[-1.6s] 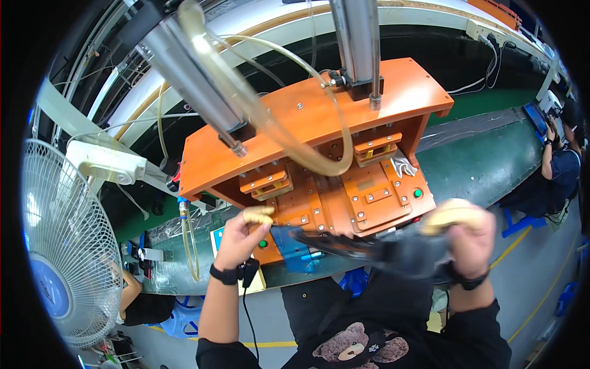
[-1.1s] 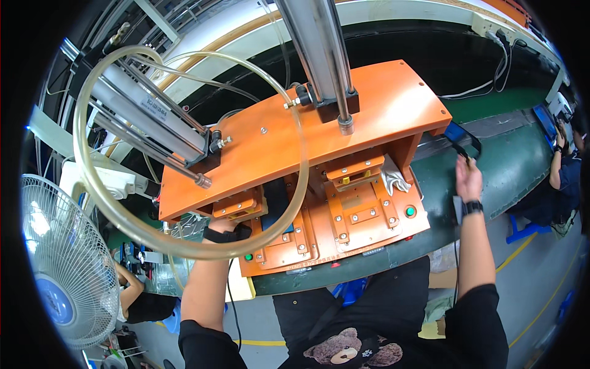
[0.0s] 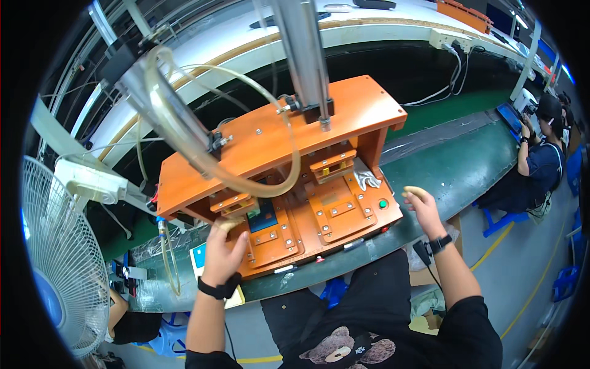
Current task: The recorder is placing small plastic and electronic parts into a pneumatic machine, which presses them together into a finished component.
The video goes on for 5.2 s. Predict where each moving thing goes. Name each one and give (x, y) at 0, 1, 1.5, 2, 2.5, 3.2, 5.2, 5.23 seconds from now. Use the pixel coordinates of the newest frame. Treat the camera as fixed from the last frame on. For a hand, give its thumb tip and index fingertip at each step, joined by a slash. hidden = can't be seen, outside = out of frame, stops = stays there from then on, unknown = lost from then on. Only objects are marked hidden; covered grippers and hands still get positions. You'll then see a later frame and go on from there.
left hand: (245, 233)/(241, 220) (233, 258)/(229, 247) (231, 260)/(229, 246) (229, 264)/(227, 249) (230, 262)/(228, 247) (228, 264)/(226, 249) (221, 264)/(224, 249) (221, 264)/(224, 249)
right hand: (407, 192)/(404, 186) (402, 197)/(392, 187) (400, 198)/(391, 187) (398, 202)/(390, 191) (405, 199)/(397, 188) (403, 200)/(395, 189) (394, 204)/(386, 191) (394, 204)/(386, 191)

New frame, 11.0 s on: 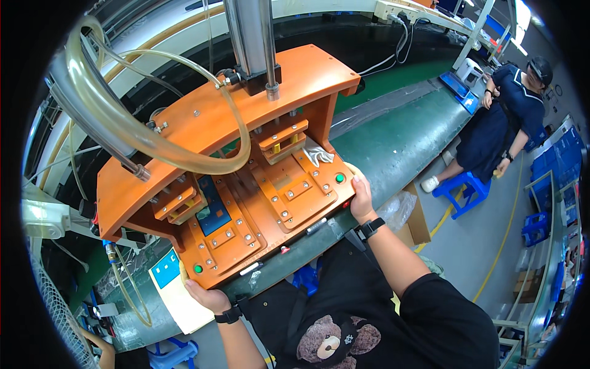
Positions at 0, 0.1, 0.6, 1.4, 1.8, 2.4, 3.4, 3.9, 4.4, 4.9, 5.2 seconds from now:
black plastic phone frame: hidden hidden hidden hidden hidden hidden (363, 107) (412, 196) (259, 290) (211, 241) (212, 240)
right hand: (355, 176)/(343, 164) (355, 177)/(343, 164) (355, 176)/(342, 164) (358, 173)/(345, 161) (359, 173)/(347, 162) (331, 114)/(334, 106) (367, 97)/(365, 102) (429, 248)/(403, 221) (320, 308)/(271, 301) (312, 277)/(283, 275) (334, 274)/(308, 268)

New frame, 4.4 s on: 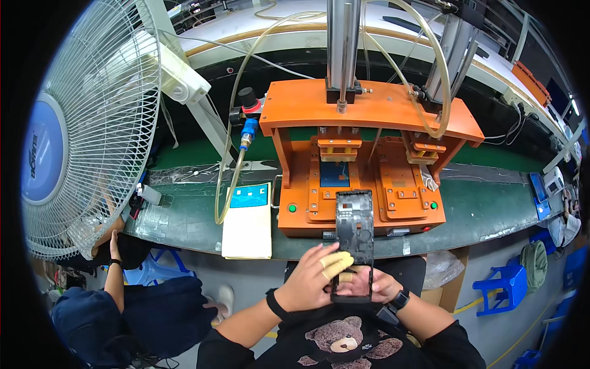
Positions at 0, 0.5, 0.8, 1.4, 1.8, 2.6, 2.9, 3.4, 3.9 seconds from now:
black plastic phone frame: (354, 242) (340, 186) (339, 188) (332, 186) (336, 187) stops
blue adhesive film: (249, 196) (249, 196) (249, 196) (249, 196) (249, 196) (249, 196) (249, 196) (249, 196) (237, 210)
left hand: (341, 289)/(349, 260) (329, 211)/(336, 178) (326, 213)/(337, 180) (319, 210)/(331, 183) (329, 221)/(334, 184) (294, 243)/(294, 211) (273, 254)/(262, 236) (267, 253)/(261, 244) (259, 270)/(256, 267)
right hand: (375, 289)/(335, 266) (377, 266)/(351, 255) (390, 276)/(370, 262) (363, 279)/(346, 266) unknown

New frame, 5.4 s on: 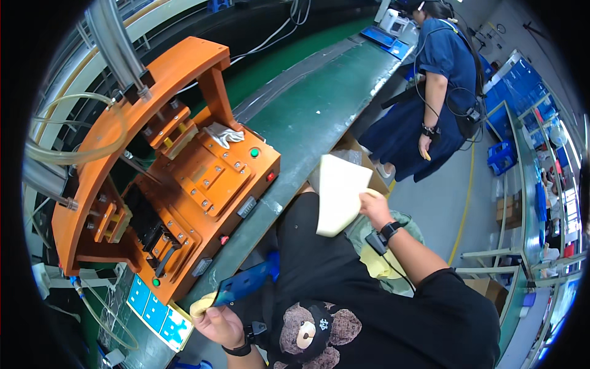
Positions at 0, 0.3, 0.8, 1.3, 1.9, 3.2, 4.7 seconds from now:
black plastic phone frame: (147, 226) (147, 226) (147, 226) (144, 238) (304, 92) hidden hidden
blue adhesive film: (244, 282) (255, 277) (236, 288) (214, 301) (158, 233) (147, 217) (147, 217)
pale yellow backing sheet: (340, 194) (396, 247) (395, 255) stops
left hand: (210, 309)/(208, 300) (234, 292)/(228, 288) (244, 290)/(239, 285) (200, 298)/(189, 283) (135, 226)/(125, 213) (145, 261)/(138, 252) (156, 292)/(149, 278)
right hand: (356, 199)/(352, 196) (406, 251)/(405, 254) (254, 223)/(243, 206) (174, 247)/(159, 234) (336, 97)/(326, 99) (276, 146)/(269, 138) (278, 144)/(264, 137)

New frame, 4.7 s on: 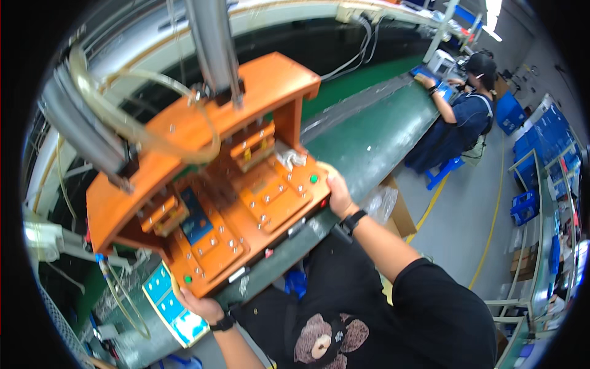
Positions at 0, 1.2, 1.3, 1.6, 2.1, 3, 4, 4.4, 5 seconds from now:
left hand: (180, 290)/(174, 275) (218, 295)/(195, 290) (230, 294)/(205, 290) (345, 295)/(347, 279) (391, 287)/(400, 279) outside outside/(483, 359) (320, 293)/(327, 278) (192, 285)/(180, 276)
right hand: (329, 175)/(316, 166) (318, 174)/(308, 167) (318, 174)/(308, 168) (315, 171)/(306, 166) (337, 97)/(329, 96) (272, 305)/(276, 314) (275, 306)/(273, 310) (299, 277)/(294, 281) (329, 173)/(321, 163)

